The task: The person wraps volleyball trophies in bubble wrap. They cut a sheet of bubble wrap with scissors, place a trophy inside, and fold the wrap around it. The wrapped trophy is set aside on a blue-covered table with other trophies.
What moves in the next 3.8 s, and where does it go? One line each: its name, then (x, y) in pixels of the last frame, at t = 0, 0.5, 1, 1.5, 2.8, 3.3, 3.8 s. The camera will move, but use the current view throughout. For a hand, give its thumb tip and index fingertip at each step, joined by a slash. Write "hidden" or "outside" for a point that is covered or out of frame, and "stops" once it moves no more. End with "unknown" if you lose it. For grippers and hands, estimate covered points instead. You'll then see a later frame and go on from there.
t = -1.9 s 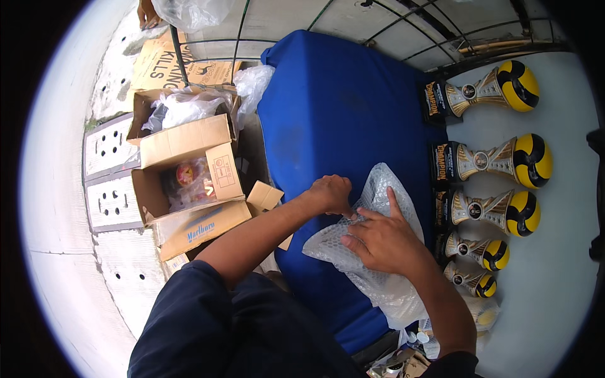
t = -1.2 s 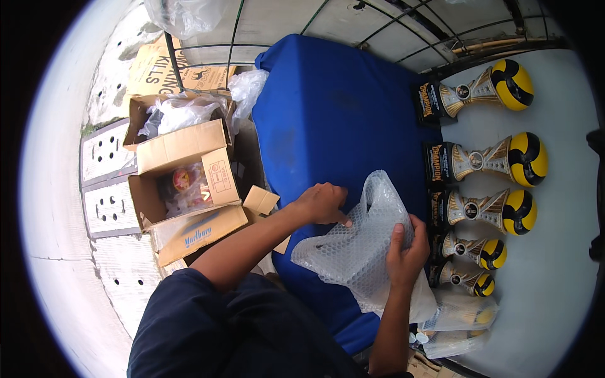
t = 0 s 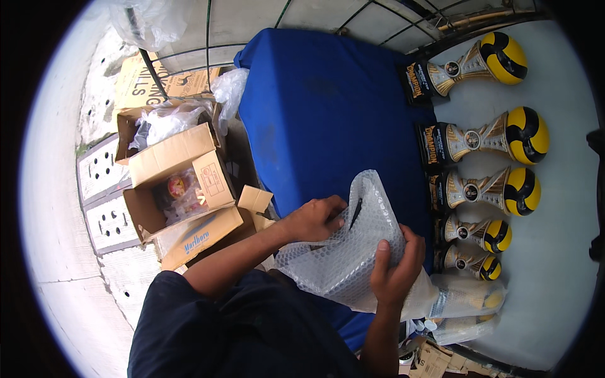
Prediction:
large bubble-wrapped volleyball trophy: (364, 260) (378, 245) (379, 249) (387, 256) (380, 236) stops
left hand: (344, 222)/(342, 205) (339, 238)/(340, 218) (316, 264)/(298, 251) (323, 258)/(321, 237) (256, 191)/(247, 160) (386, 328)/(409, 305) (374, 364)/(406, 346)
right hand: (379, 242)/(398, 228) (390, 202)/(396, 195) (347, 171)/(361, 178) (346, 205)/(350, 201) (398, 302)/(403, 276) (385, 355)/(399, 351) (391, 355)/(387, 358)

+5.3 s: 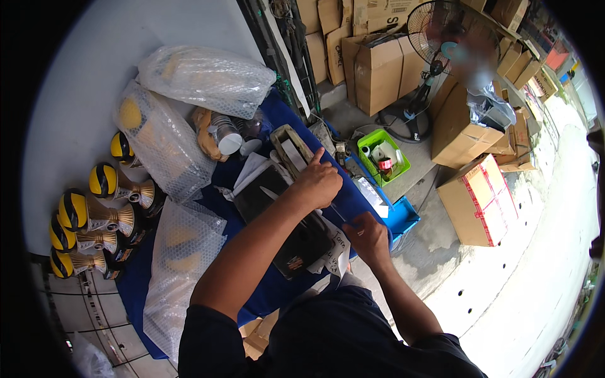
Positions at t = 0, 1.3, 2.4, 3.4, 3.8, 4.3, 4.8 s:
large bubble-wrapped volleyball trophy: (178, 269) (178, 269) (182, 267) (187, 266) (189, 253) (193, 247) (197, 242)
strip of clear tape: (337, 213) (183, 348) (182, 359) (169, 341) (164, 339) (161, 320) (163, 316)
left hand: (321, 194)/(325, 188) (218, 368)/(213, 364) (197, 341)/(198, 338) (182, 338)/(184, 336) (163, 321)/(160, 315) (164, 333)/(169, 319) (155, 321)/(171, 316)
right hand: (345, 227)/(356, 222) (170, 339)/(171, 341) (173, 362)/(178, 360) (160, 342)/(163, 343) (160, 342)/(161, 341) (158, 325)/(160, 320) (159, 320)/(161, 315)

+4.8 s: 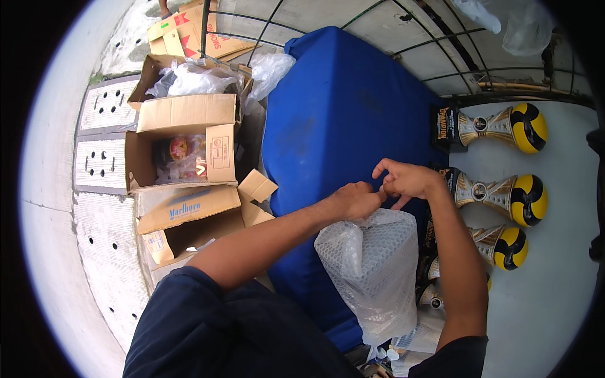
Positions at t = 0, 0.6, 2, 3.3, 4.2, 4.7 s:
large bubble-wrapped volleyball trophy: (372, 274) (371, 274) (382, 281) (374, 280) (374, 284) (378, 286)
left hand: (391, 201)/(366, 210) (385, 223)/(358, 201) (365, 278)/(344, 238) (361, 236)/(364, 216) (364, 271)/(364, 226) (355, 252)/(356, 210)
right hand: (381, 192)/(376, 178) (379, 194)/(373, 180) (391, 208)/(389, 214) (390, 202)/(389, 214) (386, 199)/(386, 217) (382, 183)/(379, 186)

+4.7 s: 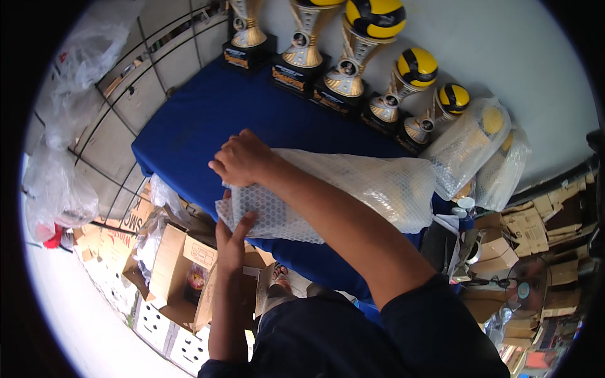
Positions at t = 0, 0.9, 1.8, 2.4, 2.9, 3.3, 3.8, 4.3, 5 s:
large bubble-wrapped volleyball trophy: (331, 194) (334, 188) (324, 190) (324, 190) (319, 192) (331, 195) (324, 195) (414, 151) (464, 155)
left hand: (247, 214)/(230, 193) (197, 208)/(200, 194) (220, 219)/(237, 213) (251, 227)/(251, 214) (251, 229)/(250, 210) (230, 216)/(243, 213) (247, 202)/(243, 189) (310, 237)/(318, 221) (424, 360)/(498, 276)
right hand: (209, 166)/(222, 163) (401, 189)/(395, 183) (416, 190)/(414, 188) (439, 205)/(444, 196) (433, 200)/(441, 188) (445, 181)/(446, 188) (427, 180)/(417, 177) (498, 101)/(506, 100) (502, 170)/(517, 149)

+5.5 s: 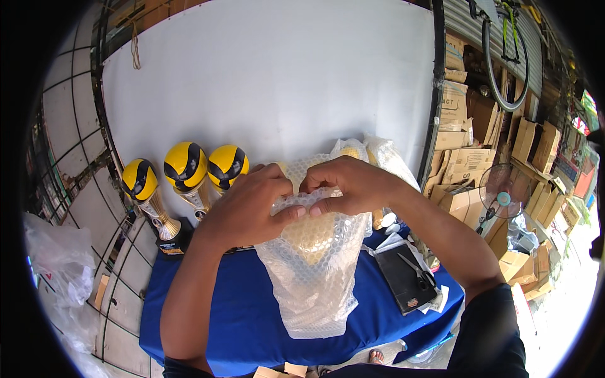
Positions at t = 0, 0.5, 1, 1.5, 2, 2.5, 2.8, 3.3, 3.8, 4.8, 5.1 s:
large bubble-wrapped volleyball trophy: (312, 257) (308, 257) (312, 254) (309, 248) (316, 255) (324, 232) (328, 239) (338, 238) (335, 237) (317, 259) (310, 261)
strip of clear tape: hidden hidden hidden hidden hidden hidden hidden hidden (431, 272) (318, 211) (316, 206)
left hand: (301, 218)/(289, 197) (305, 213)/(299, 177) (300, 213)/(295, 193) (295, 206)/(285, 193) (296, 205)/(290, 203) (302, 230)/(300, 196) (299, 229)/(299, 194) (296, 225)/(293, 193) (293, 230)/(291, 194) (316, 233)/(307, 209) (321, 231)/(307, 201)
right hand: (311, 216)/(312, 195) (315, 201)/(307, 164) (318, 205)/(312, 187) (319, 219)/(309, 203) (316, 211)/(315, 201) (319, 296)/(317, 293) (409, 264)/(415, 253) (429, 248)/(430, 255) (438, 265)/(435, 265) (320, 205)/(334, 176) (318, 201)/(334, 181)

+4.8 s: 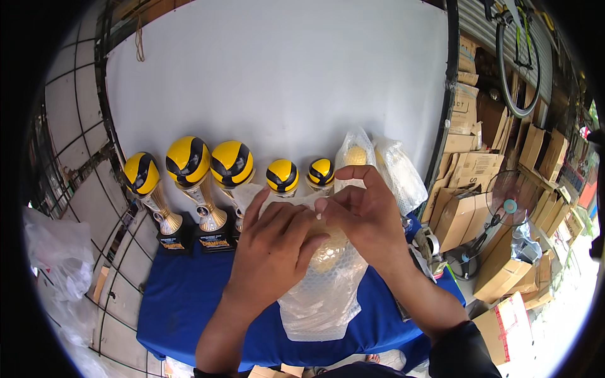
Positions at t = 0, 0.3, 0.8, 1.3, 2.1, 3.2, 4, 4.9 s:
large bubble-wrapped volleyball trophy: (317, 265) (310, 266) (311, 270) (317, 262) (326, 242) (342, 248) (356, 246) (357, 243)
left hand: (317, 237)/(307, 212) (322, 236)/(308, 203) (319, 233)/(305, 212) (319, 243)/(311, 211) (306, 254)/(302, 209) (327, 216)/(305, 209) (354, 259)/(304, 200) (363, 263)/(319, 224)
right hand: (322, 208)/(338, 177) (320, 202)/(337, 181) (332, 224)/(341, 201) (346, 225)/(321, 210) (345, 275)/(328, 258) (354, 241)/(361, 196) (349, 222)/(339, 206) (355, 186)/(349, 175)

